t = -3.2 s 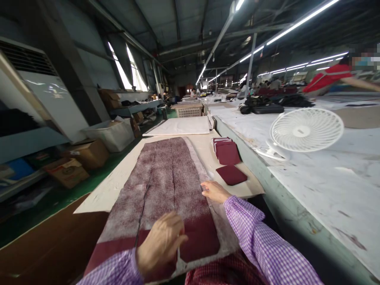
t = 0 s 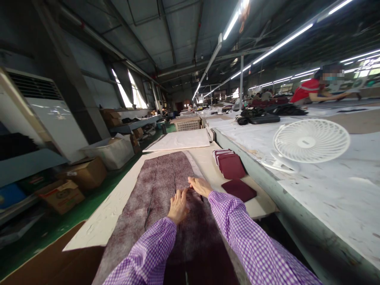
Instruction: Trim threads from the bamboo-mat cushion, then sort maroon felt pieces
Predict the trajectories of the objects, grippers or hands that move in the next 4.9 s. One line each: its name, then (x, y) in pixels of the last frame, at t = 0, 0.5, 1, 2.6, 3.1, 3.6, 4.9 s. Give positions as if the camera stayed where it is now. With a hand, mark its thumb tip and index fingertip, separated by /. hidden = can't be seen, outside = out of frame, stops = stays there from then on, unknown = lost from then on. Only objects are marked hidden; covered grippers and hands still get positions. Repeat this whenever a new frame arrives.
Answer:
mottled strip of overlapping maroon felt pieces: (197, 219) (196, 221) (195, 228) (195, 227) (193, 225) (194, 230) (196, 225)
left hand: (186, 211)/(187, 190) (185, 211)/(187, 191) (184, 204)/(185, 191) (191, 212)/(189, 199) unknown

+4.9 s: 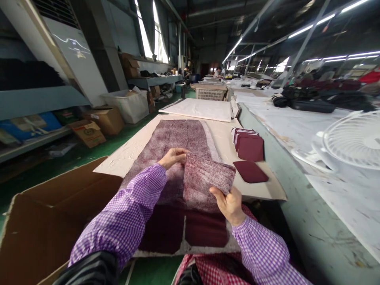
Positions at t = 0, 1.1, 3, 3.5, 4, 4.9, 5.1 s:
mottled strip of overlapping maroon felt pieces: (205, 186) (205, 189) (264, 230) hidden outside outside outside
maroon felt piece: (206, 228) (206, 228) hidden hidden outside outside outside
left hand: (190, 155)/(191, 156) (174, 204)/(177, 205) (220, 259)/(211, 267) unknown
right hand: (210, 189)/(214, 192) (218, 194)/(222, 196) unknown

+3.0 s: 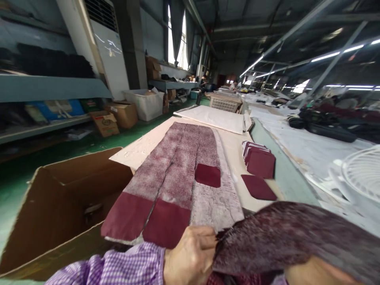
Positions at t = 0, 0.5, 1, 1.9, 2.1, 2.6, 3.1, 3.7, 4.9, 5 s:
mottled strip of overlapping maroon felt pieces: (282, 237) (359, 194) hidden outside outside outside hidden hidden hidden hidden

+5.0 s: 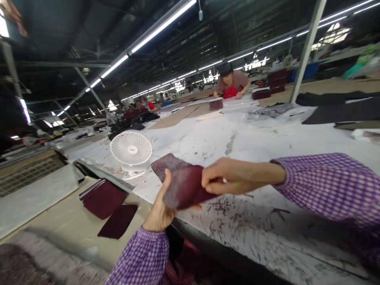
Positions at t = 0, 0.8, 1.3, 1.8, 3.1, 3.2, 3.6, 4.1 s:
maroon felt piece: (189, 187) (229, 212) (226, 213) (226, 211) (233, 213) (233, 212) (236, 210) (237, 213)
left hand: (177, 173)/(195, 181) (213, 190)/(213, 186) (215, 184)/(219, 181) (217, 176)/(220, 180) (221, 182)/(226, 186) (221, 182)/(226, 187) (221, 183)/(226, 185) (216, 184)/(223, 186)
right hand: (210, 183)/(210, 189) (241, 199)/(232, 190) (228, 182)/(225, 183) (229, 182)/(230, 185) (229, 179)/(229, 182) (231, 178)/(230, 181) (231, 179)/(224, 181) (230, 174)/(221, 179)

